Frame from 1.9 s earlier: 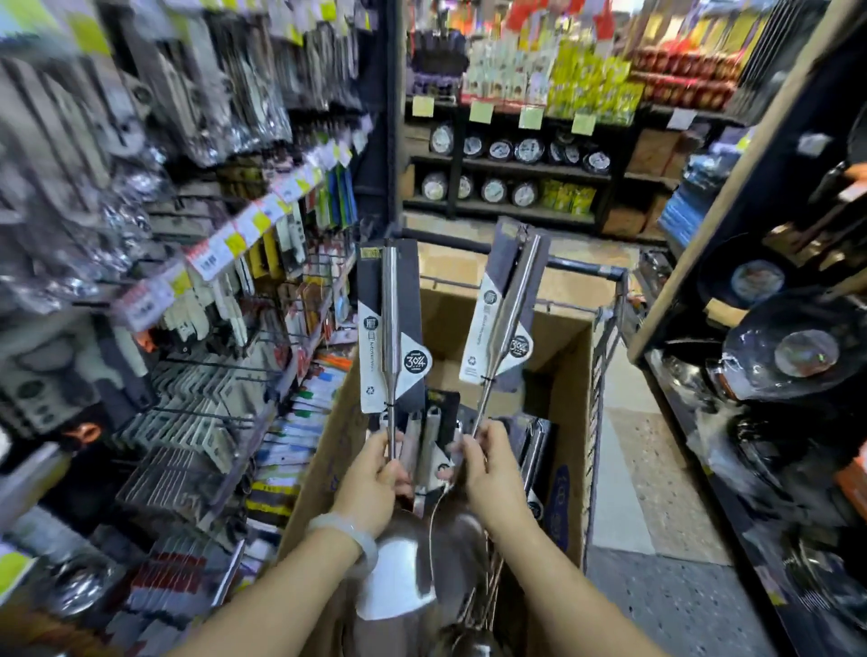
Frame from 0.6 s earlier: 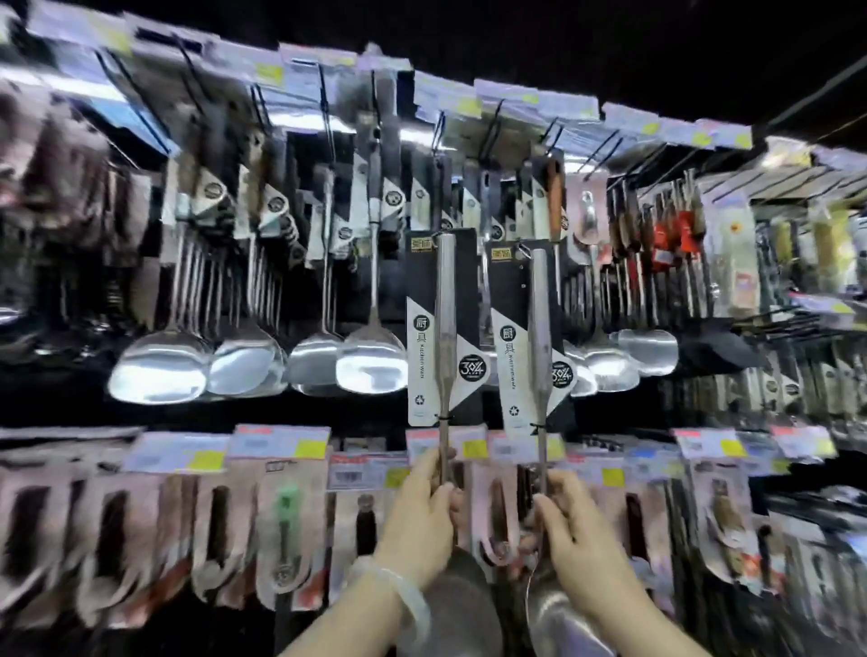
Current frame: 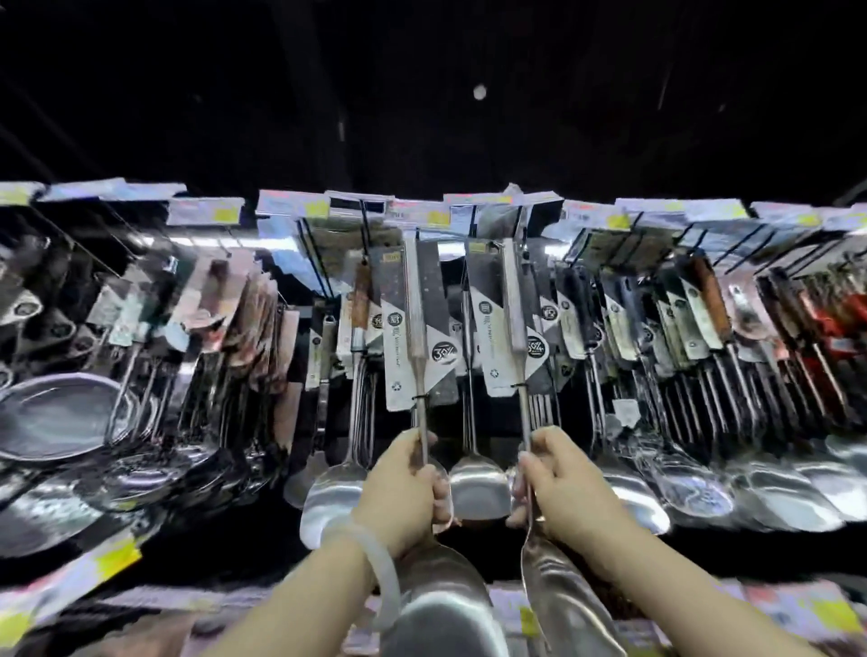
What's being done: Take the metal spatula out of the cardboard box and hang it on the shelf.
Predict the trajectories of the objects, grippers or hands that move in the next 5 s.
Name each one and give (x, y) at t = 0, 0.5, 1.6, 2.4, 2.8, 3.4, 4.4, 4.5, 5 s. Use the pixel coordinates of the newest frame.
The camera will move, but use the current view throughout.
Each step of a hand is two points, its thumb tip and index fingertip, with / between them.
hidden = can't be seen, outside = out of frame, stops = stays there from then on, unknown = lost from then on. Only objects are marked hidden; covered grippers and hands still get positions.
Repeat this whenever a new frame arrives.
steel spatula with card label: (423, 436) (409, 386) (410, 392) (442, 376) (492, 367) (478, 358) (485, 364) (485, 380) (479, 393)
steel spatula with card label: (526, 433) (493, 364) (478, 383) (468, 390) hidden hidden hidden hidden hidden
left hand: (419, 468)/(438, 446) (407, 406)/(424, 384) (409, 410)/(423, 393) (440, 387)/(453, 370) (487, 383)/(502, 373) (469, 370)/(483, 356) (479, 370)/(491, 359) (481, 388)/(492, 384) (467, 411)/(481, 405)
right hand: (519, 452)/(515, 456) (491, 366)/(485, 368) (479, 392)/(474, 397) (444, 432)/(443, 440) (500, 456)/(498, 445) (471, 454)/(479, 398) (475, 471)/(472, 416) (473, 477)/(469, 436) (465, 478)/(454, 447)

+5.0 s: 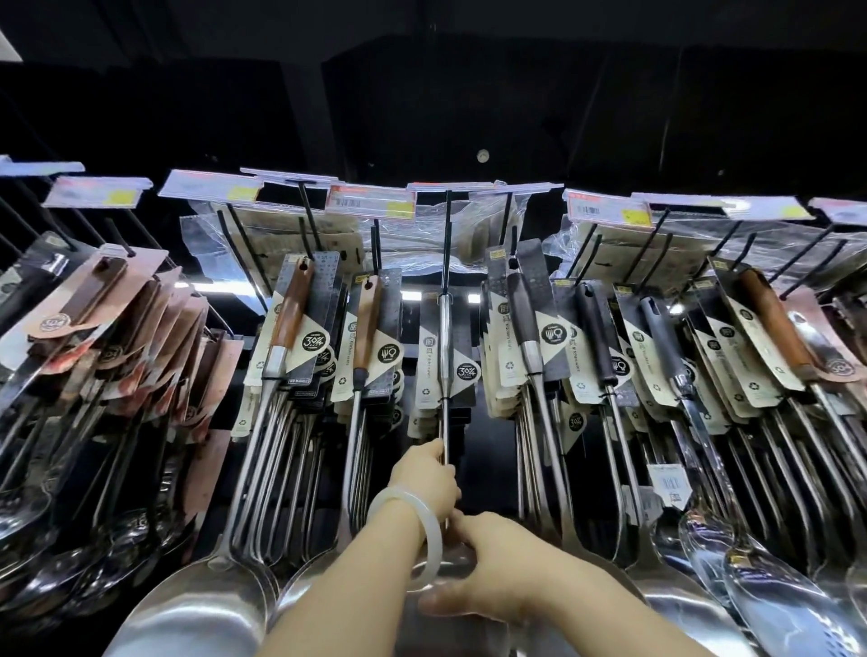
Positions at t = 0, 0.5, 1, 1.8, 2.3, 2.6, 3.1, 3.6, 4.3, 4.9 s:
steel spatula with card label: (446, 447) (438, 456) (415, 446) stops
left hand: (434, 476)/(454, 466) (448, 480)/(446, 456) (709, 499)/(642, 377) unknown
right hand: (412, 593)/(404, 533) (432, 594)/(439, 542) (731, 631)/(705, 530) unknown

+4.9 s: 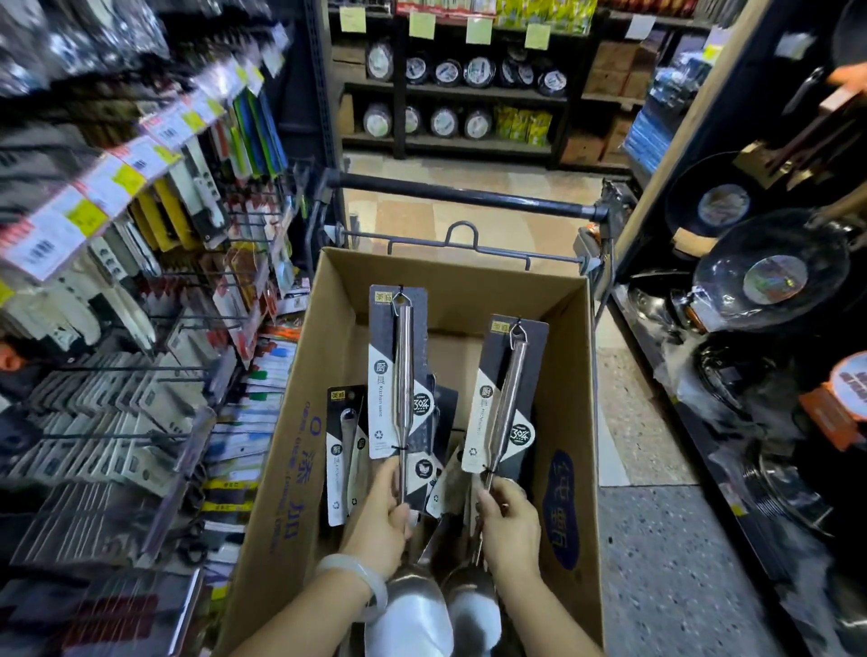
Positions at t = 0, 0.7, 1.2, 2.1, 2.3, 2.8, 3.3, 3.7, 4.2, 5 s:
steel spatula with card label: (402, 481) (237, 441) hidden hidden hidden hidden hidden hidden hidden hidden
steel spatula with card label: (485, 494) (417, 374) hidden hidden hidden hidden hidden hidden hidden hidden
left hand: (403, 502)/(403, 449) (265, 510)/(187, 371) unknown
right hand: (482, 490)/(474, 487) (395, 375)/(381, 387) unknown

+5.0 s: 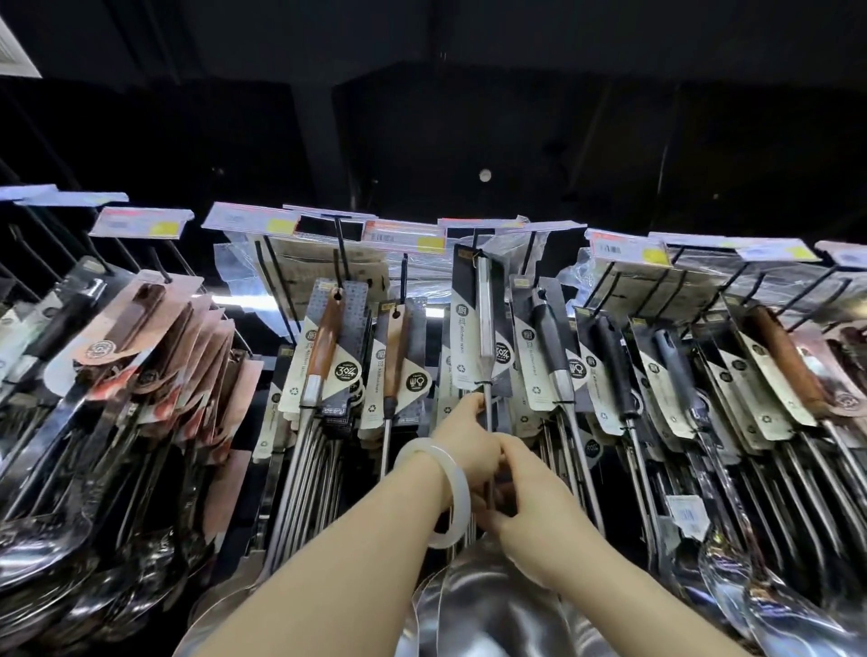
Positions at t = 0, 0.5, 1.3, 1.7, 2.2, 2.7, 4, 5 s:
steel spatula with card label: (489, 431) (481, 426) (482, 428) (480, 460) (464, 464) (470, 473) (478, 476) hidden
left hand: (487, 442)/(494, 392) (479, 440)/(491, 395) (484, 451)/(486, 397) (479, 475)/(483, 422) (467, 550)/(451, 471) (460, 546)/(472, 477) outside/(660, 503) unknown
right hand: (476, 507)/(461, 441) (464, 489)/(450, 448) (467, 494)/(454, 447) (480, 507)/(461, 468) (459, 517)/(456, 395) (458, 511)/(455, 390) outside/(687, 506) unknown

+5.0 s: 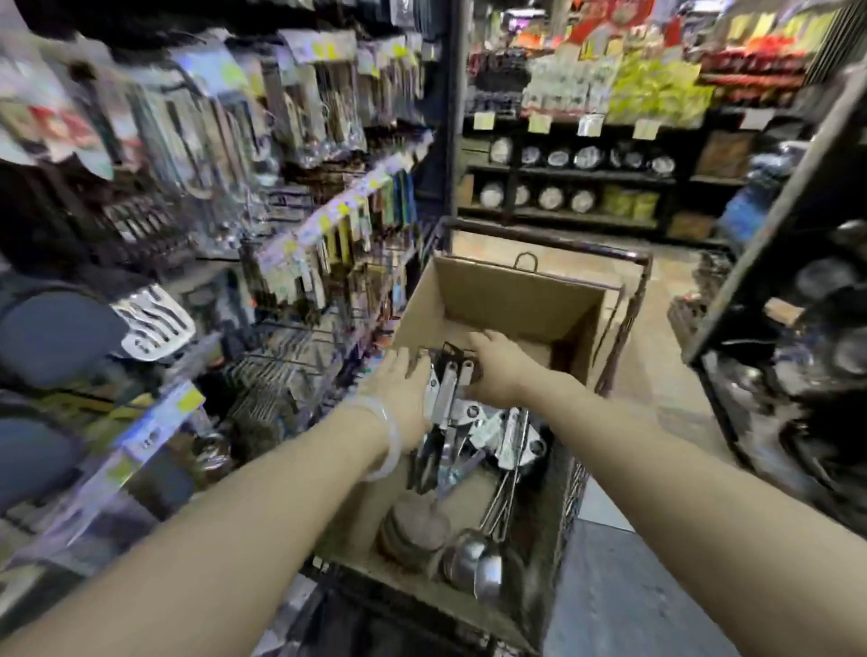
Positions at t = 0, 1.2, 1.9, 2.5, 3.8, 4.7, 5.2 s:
steel spatula with card label: (515, 481) (502, 457) (462, 445) (456, 431) outside hidden hidden
steel spatula with card label: hidden hidden (515, 512) (504, 465) (241, 110) hidden hidden
left hand: (427, 412)/(423, 347) (494, 461)/(495, 455) (465, 440)/(472, 443) (455, 430)/(465, 428) (10, 119)/(22, 82) unknown
right hand: (455, 389)/(472, 340) (503, 458)/(500, 463) (502, 492)/(516, 499) (498, 456)/(497, 451) (249, 151)/(210, 68) unknown

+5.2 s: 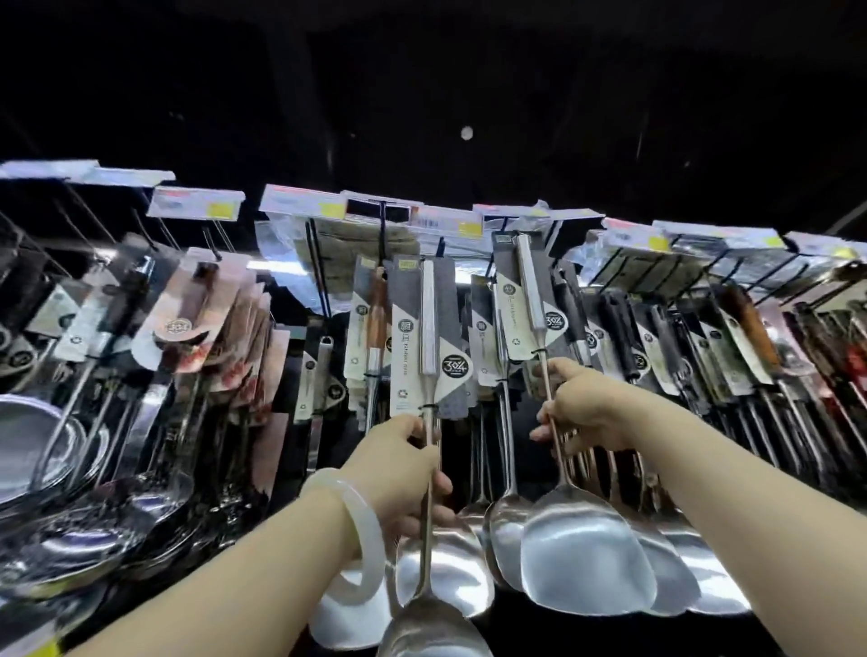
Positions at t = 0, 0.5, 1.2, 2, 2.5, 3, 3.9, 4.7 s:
steel spatula with card label: (429, 447) (437, 442) (446, 437) (465, 438) (472, 432) (481, 433) (520, 394) (512, 388)
steel spatula with card label: (550, 404) (542, 397) (537, 398) (555, 393) (531, 411) (526, 415) hidden hidden
left hand: (428, 441)/(447, 435) (436, 433)/(454, 431) (444, 426)/(461, 420) (462, 428)/(480, 424) (472, 423)/(486, 416) (482, 423)/(497, 416) (524, 380)/(537, 373) (517, 382)/(528, 368)
right hand: (554, 402)/(525, 370) (546, 393)/(514, 357) (538, 394)/(508, 361) (556, 384)/(527, 354) (527, 411)/(506, 391) (518, 381)/(522, 379) (516, 364)/(524, 310) (505, 366)/(522, 309)

